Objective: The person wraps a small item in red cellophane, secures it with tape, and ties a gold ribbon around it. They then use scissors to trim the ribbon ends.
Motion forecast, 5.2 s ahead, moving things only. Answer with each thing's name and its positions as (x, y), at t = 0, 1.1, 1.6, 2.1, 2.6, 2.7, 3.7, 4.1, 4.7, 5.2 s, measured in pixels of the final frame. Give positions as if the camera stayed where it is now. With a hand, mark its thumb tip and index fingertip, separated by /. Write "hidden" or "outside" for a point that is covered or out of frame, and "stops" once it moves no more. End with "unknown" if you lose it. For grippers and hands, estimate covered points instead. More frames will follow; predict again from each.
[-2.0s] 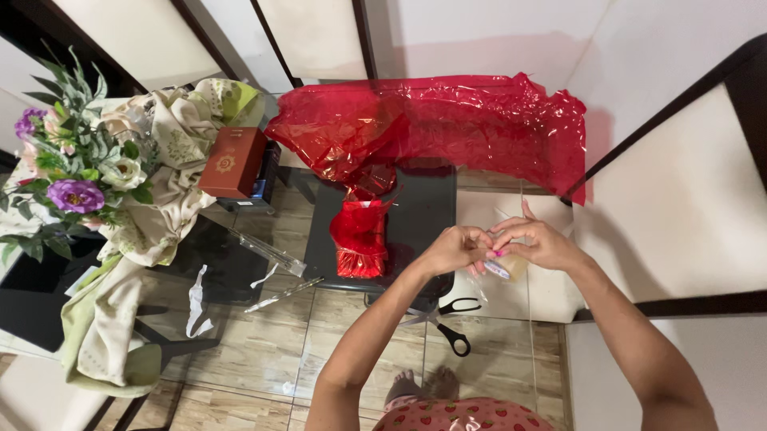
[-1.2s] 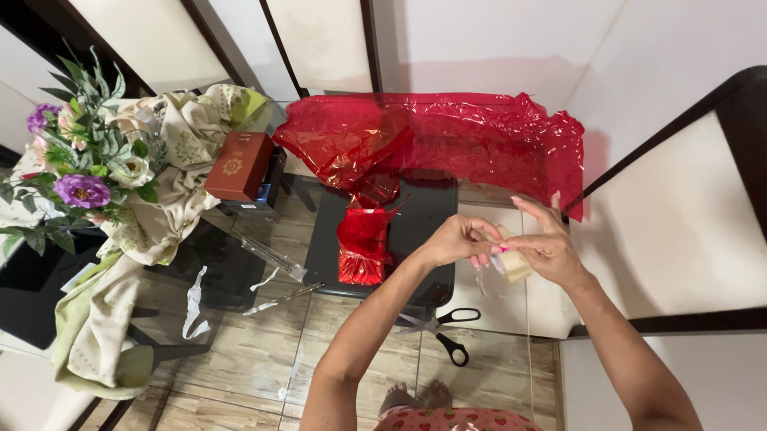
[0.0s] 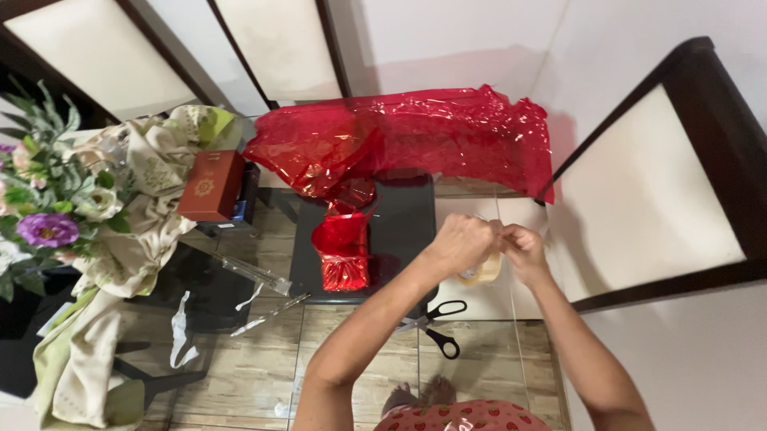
roll of clear tape: (482, 269) (531, 250) (528, 251) (493, 265) (488, 255) stops
piece of clear tape: hidden hidden hidden hidden (408, 305) (407, 306) (363, 330) (374, 330) (423, 231) (425, 223)
left hand: (492, 241)/(489, 236) (485, 300)/(470, 263) (498, 294)/(481, 278) (444, 320)/(443, 282) (385, 300)/(375, 284) (384, 303)/(375, 286) (341, 328)/(338, 313) (355, 322)/(319, 293) (364, 269)/(320, 237) (357, 263)/(343, 248)
right hand: (495, 240)/(496, 234) (503, 244)/(505, 246) (495, 246)/(504, 247) (492, 250)/(488, 235) (428, 331)/(417, 299) (419, 329)/(410, 304) (381, 330)/(365, 329) (411, 334)/(392, 329) (437, 246)/(437, 239) (431, 233)/(435, 225)

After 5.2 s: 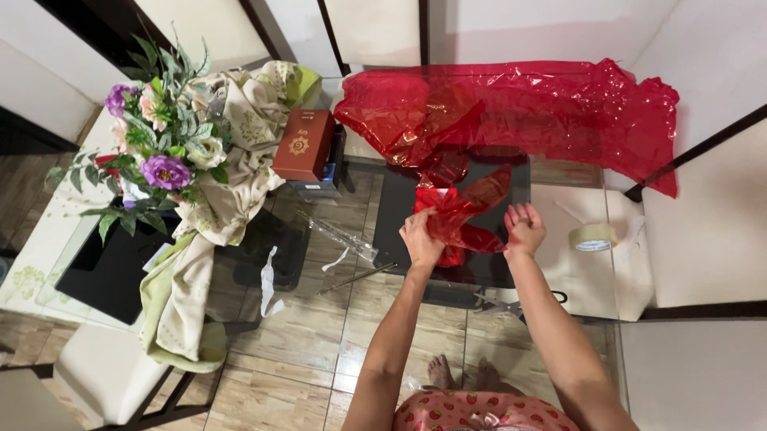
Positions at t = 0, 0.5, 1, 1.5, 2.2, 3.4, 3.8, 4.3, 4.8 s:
piece of clear tape: (519, 196) (490, 200) hidden hidden (470, 192) hidden hidden hidden hidden
left hand: (448, 230)/(436, 213) (444, 221)/(424, 213) (441, 223)/(430, 216) (440, 224)/(427, 216) (444, 223)/(430, 213) (444, 226)/(437, 217) (445, 226)/(439, 220) (447, 222)/(437, 211) (448, 221)/(431, 199)
right hand: (525, 208)/(529, 199) (493, 207)/(494, 192) (461, 225)/(451, 202) (459, 229)/(451, 207) (482, 209)/(478, 200) (462, 238)/(455, 228) (455, 233)/(448, 216) stops

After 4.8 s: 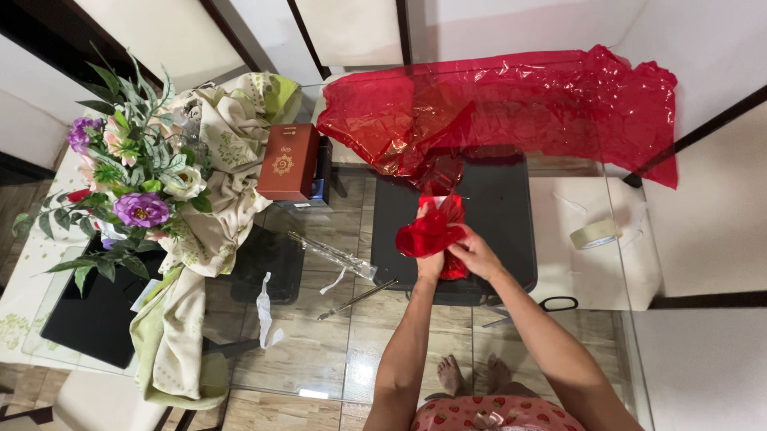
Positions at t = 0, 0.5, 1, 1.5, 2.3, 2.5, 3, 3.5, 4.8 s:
left hand: (444, 232)/(425, 210) (442, 234)/(440, 227) (448, 234)/(446, 225) (427, 248)/(440, 224) (432, 254)/(434, 234) (437, 255)/(434, 234) (429, 245)/(427, 240) stops
right hand: (447, 245)/(441, 231) (447, 248)/(443, 234) (445, 246)/(441, 229) (445, 232)/(444, 225) (439, 243)/(443, 234) (440, 242)/(444, 232) (449, 245)/(448, 235) (442, 241)/(438, 231) (432, 247)/(436, 226)

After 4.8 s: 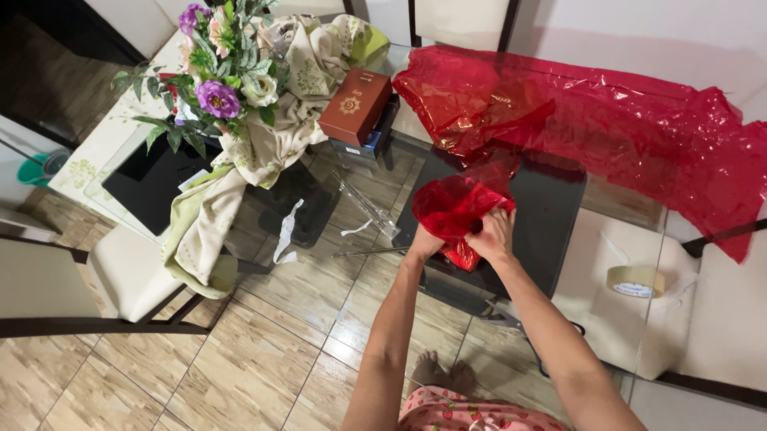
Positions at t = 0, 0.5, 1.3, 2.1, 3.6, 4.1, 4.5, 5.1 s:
left hand: (456, 230)/(454, 219) (454, 226)/(451, 217) (448, 231)/(449, 222) (460, 232)/(455, 220) (458, 222)/(452, 210) (464, 255)/(464, 244) (503, 259)/(500, 238) (494, 253)/(499, 247)
right hand: (460, 230)/(472, 212) (462, 240)/(469, 211) (456, 226)/(468, 211) (494, 201)/(495, 196) (493, 222)/(487, 201) (501, 230)/(494, 227) (523, 236)/(522, 212) (516, 236)/(510, 231)

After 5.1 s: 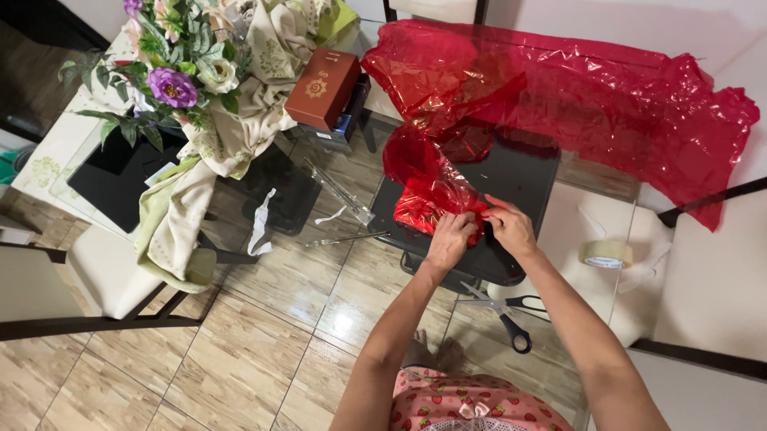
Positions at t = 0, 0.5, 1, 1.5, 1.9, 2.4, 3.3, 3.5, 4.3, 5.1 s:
left hand: (469, 234)/(473, 228) (470, 225)/(476, 216) (462, 243)/(459, 231) (463, 253)/(460, 235) (466, 252)/(463, 233) (414, 220)/(411, 208) (407, 199)/(402, 200) (401, 197)/(405, 200) (407, 183)/(406, 187) (397, 199)/(406, 200)
right hand: (491, 216)/(485, 211) (486, 244)/(481, 220) (480, 232)/(479, 228) (473, 229)/(478, 210) (469, 219)/(469, 217) (451, 229)/(476, 189) (454, 241)/(499, 209) (470, 229)/(493, 207) (473, 224)/(484, 211) (472, 221)/(488, 204)

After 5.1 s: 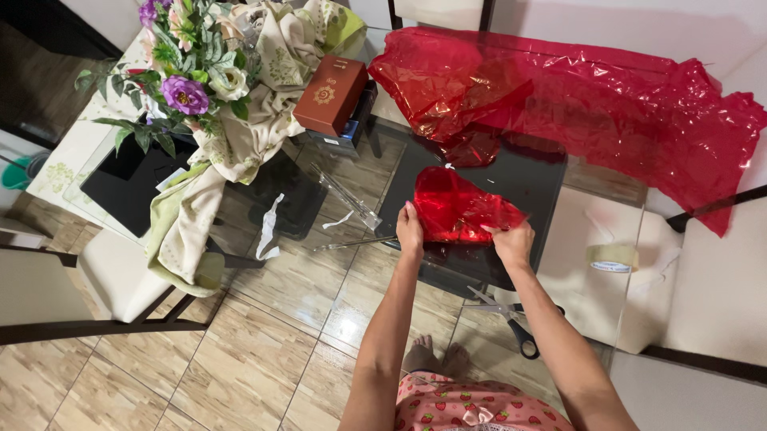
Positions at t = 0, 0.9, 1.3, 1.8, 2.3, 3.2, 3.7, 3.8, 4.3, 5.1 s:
small gift wrapped in red cellophane: (461, 217) (454, 213) (460, 213) (464, 216) (465, 219) (448, 224) stops
clear packet of gold ribbon ties: (350, 200) (350, 200) (350, 200) (350, 200) (350, 200) (350, 200) (350, 200) (350, 200) (340, 200) (371, 245)
left hand: (408, 202)/(416, 203) (475, 239)/(484, 223) (490, 227)/(494, 218) (493, 234)/(496, 222) (501, 237)/(505, 223) (363, 262)/(346, 247) (373, 254)/(361, 233) (374, 244)/(361, 219) (379, 230)/(380, 226) (390, 282)/(392, 279)
right hand: (483, 224)/(500, 208) (486, 224)/(492, 212) (499, 234)/(509, 215) (501, 233)/(508, 206) (514, 225)/(512, 221) (415, 295)/(415, 272) (390, 287)/(394, 259) (391, 289)/(394, 261) (390, 291)/(396, 263) (392, 265)/(393, 267)

